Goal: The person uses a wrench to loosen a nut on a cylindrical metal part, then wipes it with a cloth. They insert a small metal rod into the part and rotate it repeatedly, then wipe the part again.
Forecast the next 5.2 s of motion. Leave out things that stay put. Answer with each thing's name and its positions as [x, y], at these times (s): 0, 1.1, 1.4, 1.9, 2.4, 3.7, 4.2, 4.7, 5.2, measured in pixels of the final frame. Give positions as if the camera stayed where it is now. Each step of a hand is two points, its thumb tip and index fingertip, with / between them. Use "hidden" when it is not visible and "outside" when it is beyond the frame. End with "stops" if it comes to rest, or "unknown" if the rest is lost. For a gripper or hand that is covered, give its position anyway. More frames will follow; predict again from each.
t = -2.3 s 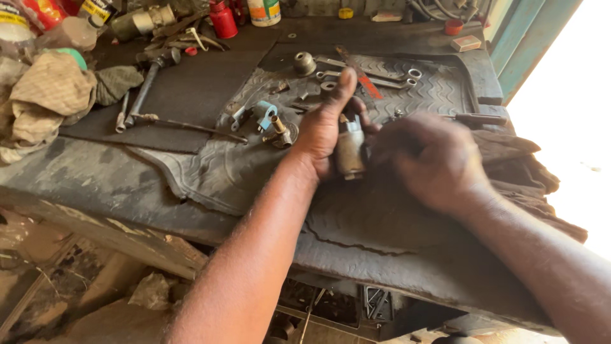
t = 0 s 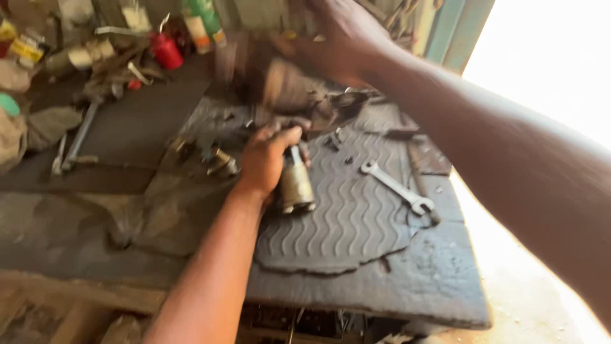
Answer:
cylindrical metal part: [296, 183] [310, 177] [309, 178] [304, 182] stops
dark brown cloth: [286, 88] [289, 116] stops
thin metal rod tool: hidden [360, 192] [343, 184] [334, 186] [334, 188] [322, 182] [324, 182] [326, 181] [331, 180]
left hand: [296, 133]/[305, 128] [312, 132]/[308, 155] [311, 133]/[304, 157] [313, 140]/[299, 161] stops
right hand: [300, 71]/[305, 32] [371, 205]/[368, 190] [355, 194]/[353, 182] [347, 202]/[337, 183] [347, 198]/[339, 182] [333, 191]/[326, 174] [332, 179]/[331, 168] [340, 177]/[337, 169] [342, 176]/[342, 170]

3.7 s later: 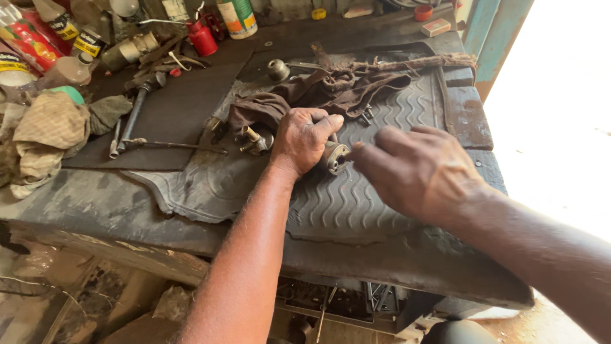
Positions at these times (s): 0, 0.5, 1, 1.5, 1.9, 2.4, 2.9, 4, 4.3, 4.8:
thin metal rod tool: [350, 158] [353, 158] [355, 157] [360, 155] [362, 156] [373, 154] [371, 192] [358, 153] [373, 150] [373, 145]
left hand: [339, 118]/[333, 137] [339, 118]/[334, 138] [339, 120]/[331, 139] [341, 120]/[330, 139] [341, 121]/[328, 139] [341, 120]/[329, 139] [341, 119]/[333, 137] [336, 112]/[325, 131] [336, 110]/[331, 130] [334, 106]/[331, 129]
right hand: [362, 167]/[356, 150] [361, 154]/[360, 144] [369, 153]/[366, 145] [371, 151]/[372, 145] [376, 147]/[377, 144] [395, 132]/[387, 140] [392, 194]/[375, 185] [358, 156]/[373, 139] [378, 145]/[390, 131] [380, 141]/[390, 129]

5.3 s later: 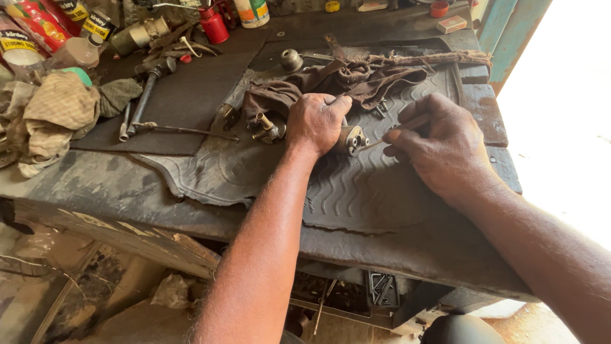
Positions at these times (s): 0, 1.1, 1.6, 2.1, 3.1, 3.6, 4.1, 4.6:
thin metal rod tool: [387, 140] [376, 146] [371, 149] [373, 148] [370, 152] [375, 144] [378, 142] [385, 144]
left hand: [349, 98]/[343, 121] [346, 96]/[341, 115] [348, 95]/[343, 111] [349, 96]/[341, 117] [350, 95]/[343, 111] [355, 87]/[347, 113] [367, 100]/[354, 119] [366, 101]/[353, 119]
right hand: [394, 135]/[405, 124] [387, 147]/[392, 136] [383, 152]/[386, 140] [385, 150]/[387, 139] [381, 155]/[381, 144] [384, 147]/[390, 133] [387, 138]/[399, 127] [394, 132]/[409, 122]

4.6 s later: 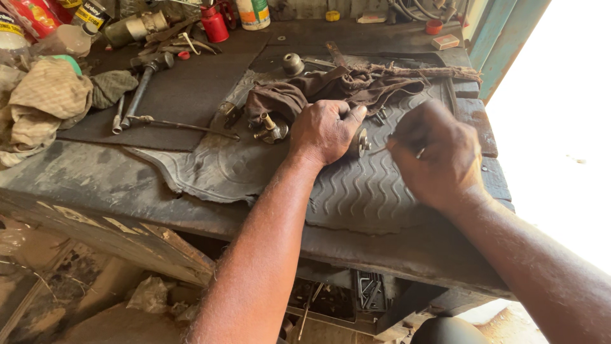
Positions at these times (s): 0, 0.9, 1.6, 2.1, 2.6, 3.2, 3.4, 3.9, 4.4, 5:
thin metal rod tool: [384, 149] [383, 147] [382, 144] [383, 137] [382, 136] [383, 139] [382, 140] [382, 141] [384, 140] [379, 144]
right hand: [394, 138]/[408, 129] [392, 136]/[402, 127] [394, 135]/[400, 132] [395, 127]/[401, 125] [391, 132]/[395, 126] [395, 133]/[398, 126] [398, 135]/[398, 127] [396, 143]/[389, 135] [396, 142]/[395, 135] [389, 142]/[389, 135]

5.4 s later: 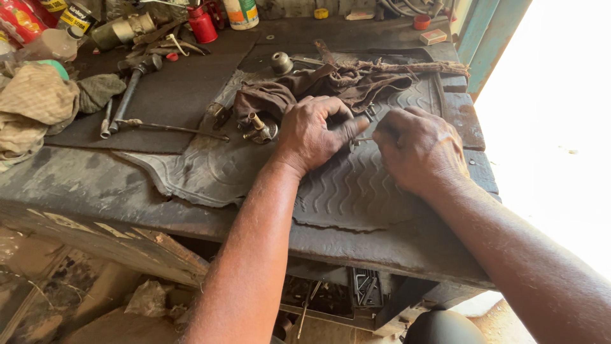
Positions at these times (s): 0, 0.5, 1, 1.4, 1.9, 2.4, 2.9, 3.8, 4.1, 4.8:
left hand: [366, 125]/[345, 123] [362, 111]/[349, 118] [367, 118]/[351, 121] [365, 114]/[344, 127] stops
right hand: [376, 136]/[381, 131] [372, 139]/[378, 133] [375, 140]/[382, 134] [375, 142]/[378, 135] [371, 140]/[371, 135] [374, 147]/[376, 140] [370, 147]/[372, 141] [367, 142]/[374, 139] stops

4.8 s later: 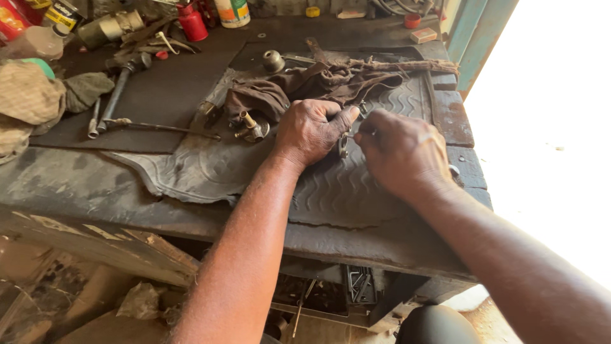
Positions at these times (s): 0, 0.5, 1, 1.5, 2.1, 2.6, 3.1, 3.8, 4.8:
cylindrical metal part: [341, 146] [338, 144] [336, 145] [337, 147] [337, 146] [336, 145] [335, 147] [323, 146] [323, 146]
thin metal rod tool: [352, 137] [358, 147] [353, 146] [355, 146] [355, 147] [351, 147] [350, 148] hidden [354, 169]
left hand: [358, 111]/[338, 125] [354, 113]/[340, 126] [351, 115]/[336, 126] [353, 116]/[338, 127] [352, 116]/[338, 128] [350, 116]/[337, 126] [347, 117]/[337, 126] [328, 106]/[326, 128] [326, 101]/[323, 126]
right hand: [358, 137]/[367, 133] [367, 146]/[373, 140] [362, 145]/[369, 140] [364, 143]/[372, 142] [366, 144]/[373, 143] [357, 145]/[366, 139] [359, 145]/[370, 148] [371, 148]/[376, 145] [367, 167]/[376, 165]

